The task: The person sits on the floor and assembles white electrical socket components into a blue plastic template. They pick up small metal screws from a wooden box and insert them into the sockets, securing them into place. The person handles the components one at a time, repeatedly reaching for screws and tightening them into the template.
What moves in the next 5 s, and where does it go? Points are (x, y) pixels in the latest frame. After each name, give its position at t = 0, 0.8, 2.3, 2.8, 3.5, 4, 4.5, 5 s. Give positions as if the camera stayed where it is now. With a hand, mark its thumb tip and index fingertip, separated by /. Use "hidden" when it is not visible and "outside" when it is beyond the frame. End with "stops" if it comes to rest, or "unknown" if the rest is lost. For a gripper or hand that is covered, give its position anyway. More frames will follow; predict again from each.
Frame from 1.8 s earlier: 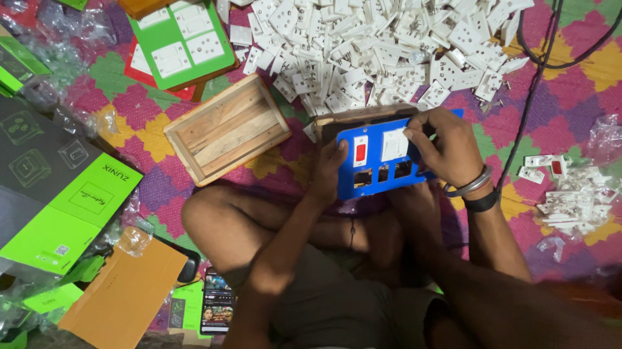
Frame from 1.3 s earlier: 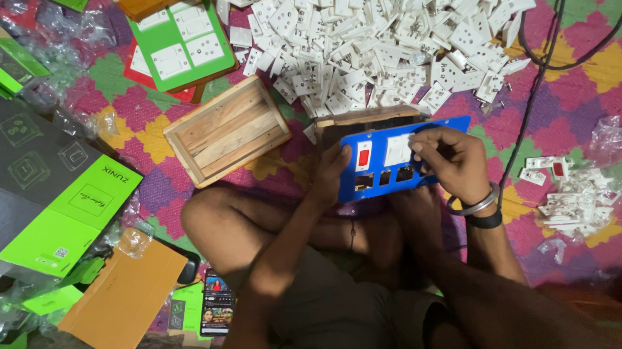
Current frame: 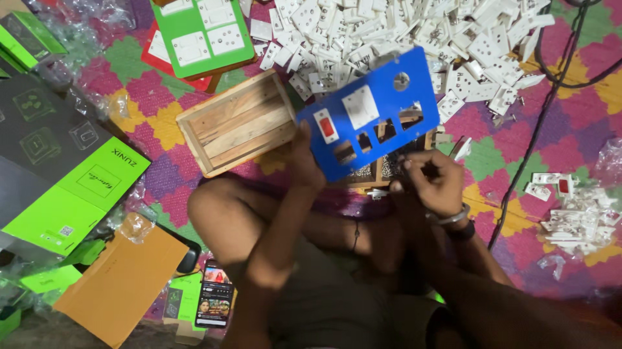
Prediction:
blue plastic switchboard plate: (369, 114) (399, 142) (373, 117) (362, 116) (407, 157) (411, 161) (405, 152) (415, 166)
left hand: (302, 124)/(320, 114) (339, 139)/(362, 133) (308, 129)/(326, 115) (295, 124)/(316, 112) (352, 146)/(370, 138) (364, 154)/(384, 142) (338, 139)/(355, 133) (380, 195)/(399, 163)
right hand: (409, 160)/(410, 156) (397, 153)/(393, 149) (413, 148)/(421, 150) (392, 165)/(396, 164) (413, 153)/(408, 147) (413, 147)/(425, 138) (462, 156)/(460, 148) (482, 155)/(470, 144)

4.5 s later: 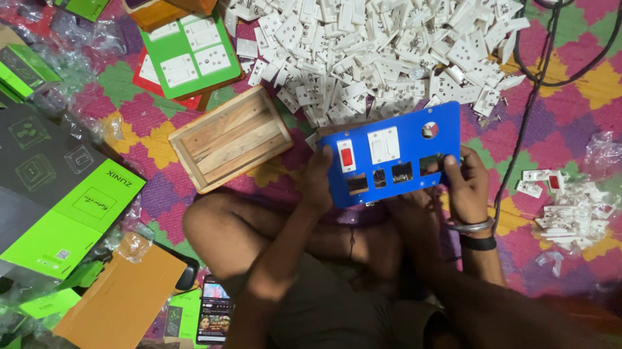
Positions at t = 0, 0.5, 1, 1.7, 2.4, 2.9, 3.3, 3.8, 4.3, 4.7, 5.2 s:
blue plastic switchboard plate: (392, 154) (402, 168) (413, 170) (317, 104) (302, 103) (294, 103) (288, 102) (299, 105) (325, 107) (330, 109) (320, 108)
left hand: (325, 146)/(342, 140) (369, 198)/(384, 166) (383, 203)/(397, 168) (294, 153)/(332, 138) (286, 148)/(317, 135) (278, 146)/(316, 127) (274, 141)/(305, 122) (283, 144)/(309, 137) (309, 155)/(333, 149) (313, 153)/(335, 154) (303, 145)/(328, 139)
right hand: (448, 155)/(445, 147) (466, 153)/(454, 142) (475, 124)/(454, 126) (352, 182)/(348, 167) (337, 175)/(339, 168) (335, 181)/(334, 173) (331, 182)/(324, 174) (356, 158)/(352, 152) (365, 129)/(360, 128) (362, 130)/(359, 129) (356, 143)/(356, 134)

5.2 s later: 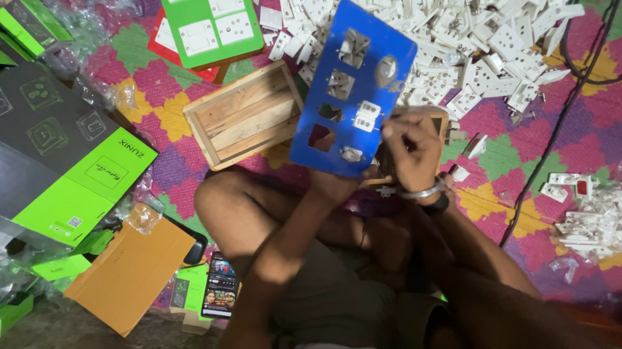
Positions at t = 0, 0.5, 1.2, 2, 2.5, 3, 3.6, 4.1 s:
blue plastic switchboard plate: (353, 91) (352, 89) (321, 83) (355, 90) (353, 91) (343, 89) (331, 86) (322, 82)
left hand: (329, 129)/(357, 126) (328, 131)/(354, 127) (309, 120)/(339, 105) (338, 137)/(361, 138) (335, 133)/(354, 134) (324, 130)/(349, 124) (314, 129)/(322, 114) (312, 125)/(325, 121)
right hand: (386, 133)/(387, 123) (396, 143)/(386, 135) (353, 177)/(348, 173) (385, 130)/(381, 132) (382, 134)/(382, 128) (384, 152)/(378, 131) (382, 153)/(370, 145) (360, 177)/(351, 173)

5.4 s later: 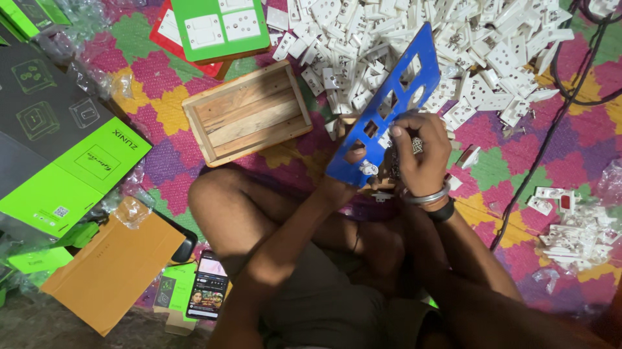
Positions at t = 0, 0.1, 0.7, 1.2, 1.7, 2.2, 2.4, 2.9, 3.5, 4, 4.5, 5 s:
blue plastic switchboard plate: (387, 107) (386, 107) (387, 108) (391, 111) (395, 113) (394, 113) (393, 111) (389, 106) (331, 89) (349, 86) (387, 113) (392, 116)
left hand: (359, 151)/(374, 142) (361, 151)/(376, 144) (361, 152)/(377, 146) (365, 155)/(379, 150) (368, 158)/(384, 154) (369, 157)/(384, 154) (366, 157)/(382, 150) (360, 152)/(375, 145) (317, 131)/(326, 129) (348, 151)/(352, 142) (360, 158)/(372, 148) (362, 160)/(371, 154)
right hand: (398, 128)/(401, 127) (400, 129)/(401, 129) (397, 129)/(401, 128) (399, 133)/(405, 128) (401, 137)/(407, 132) (401, 138)/(404, 136) (405, 137)/(407, 132) (419, 133)/(414, 131) (369, 169)/(372, 168) (366, 178)/(358, 172) (399, 137)/(399, 131) (401, 139)/(402, 133)

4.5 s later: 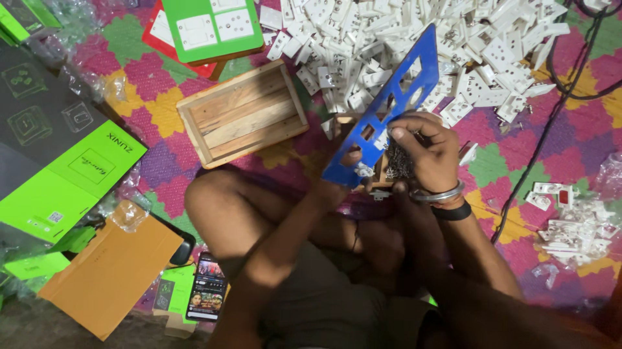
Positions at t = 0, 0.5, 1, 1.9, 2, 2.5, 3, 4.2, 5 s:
blue plastic switchboard plate: (384, 109) (389, 111) (389, 113) (405, 121) (406, 122) (324, 87) (333, 88) (381, 104) (386, 108)
left hand: (357, 154)/(369, 144) (359, 156)/(368, 151) (362, 158)/(375, 156) (371, 162)/(389, 159) (369, 164)/(388, 153) (305, 127)/(318, 118) (317, 131)/(325, 125) (351, 145)/(361, 128) (354, 151)/(366, 134)
right hand: (396, 133)/(395, 126) (398, 135)/(399, 129) (395, 138)/(402, 132) (408, 136)/(425, 132) (411, 134)/(426, 133) (376, 162)/(370, 152) (359, 180)/(347, 169) (382, 139)/(383, 133) (380, 146)/(382, 138)

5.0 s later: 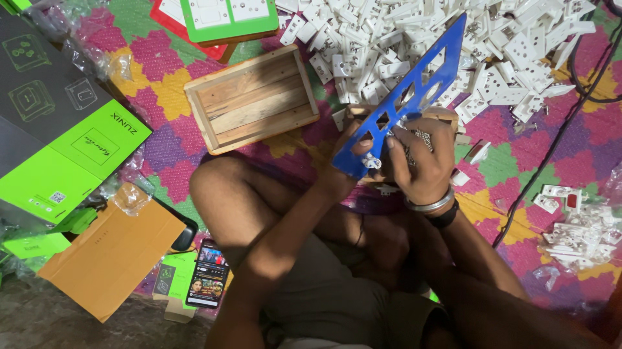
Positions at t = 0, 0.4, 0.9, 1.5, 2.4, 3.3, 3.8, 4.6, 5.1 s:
blue plastic switchboard plate: (403, 99) (410, 103) (412, 103) (372, 140) (427, 116) (444, 128) (440, 102) (371, 71) (397, 70)
white socket component: (471, 107) (471, 107) (471, 107) (471, 107) (471, 107) (471, 107) (471, 107) (471, 107) (527, 95)
left hand: (367, 142)/(379, 125) (372, 145)/(379, 139) (375, 143)/(382, 140) (344, 170)/(353, 150) (390, 146)/(399, 135) (408, 160)/(409, 130) (354, 96)/(363, 56) (282, 66)/(327, 50) (313, 77)/(333, 62)
right hand: (395, 138)/(398, 130) (399, 134)/(405, 131) (397, 138)/(407, 135) (379, 165)/(386, 164) (433, 133)/(443, 129) (477, 145)/(463, 139) (487, 128)/(465, 112) (511, 65)/(536, 56) (495, 108)/(504, 97)

